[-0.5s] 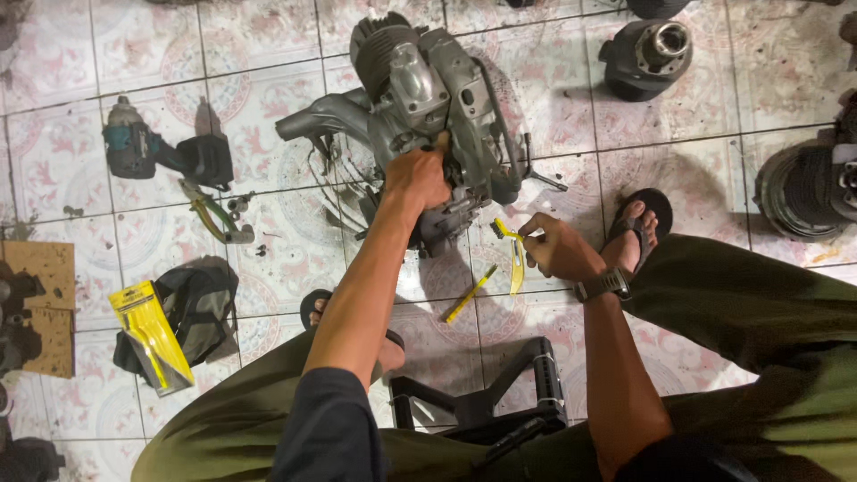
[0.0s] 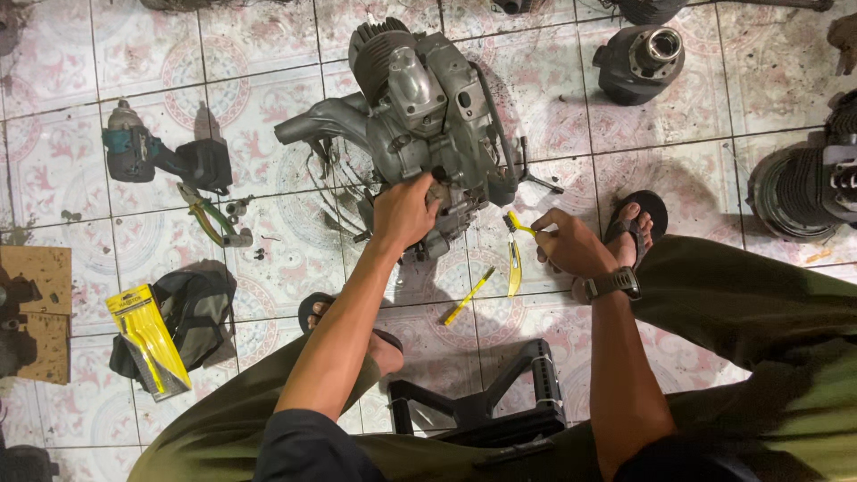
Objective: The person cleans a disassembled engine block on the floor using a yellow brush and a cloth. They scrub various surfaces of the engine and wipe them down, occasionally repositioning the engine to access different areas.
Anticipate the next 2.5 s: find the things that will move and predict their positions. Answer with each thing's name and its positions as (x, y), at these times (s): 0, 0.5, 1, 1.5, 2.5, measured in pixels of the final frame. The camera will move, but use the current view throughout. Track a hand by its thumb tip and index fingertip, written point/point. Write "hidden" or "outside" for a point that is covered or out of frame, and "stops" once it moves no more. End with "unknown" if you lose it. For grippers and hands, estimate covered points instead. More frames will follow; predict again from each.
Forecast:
yellow-handled brush: (530, 232) (533, 232) (541, 262) stops
dirty grey-brown cloth: (437, 194) (423, 159) (430, 209) (435, 219) (437, 191)
left hand: (439, 207)/(435, 188) (440, 176)/(433, 159) (444, 199)/(440, 208) (424, 192)/(420, 188) (420, 161)/(388, 127)
right hand: (540, 237)/(533, 229) (539, 239)/(535, 228) (478, 236)/(477, 238) (466, 204)/(459, 206) (440, 164)/(453, 174)

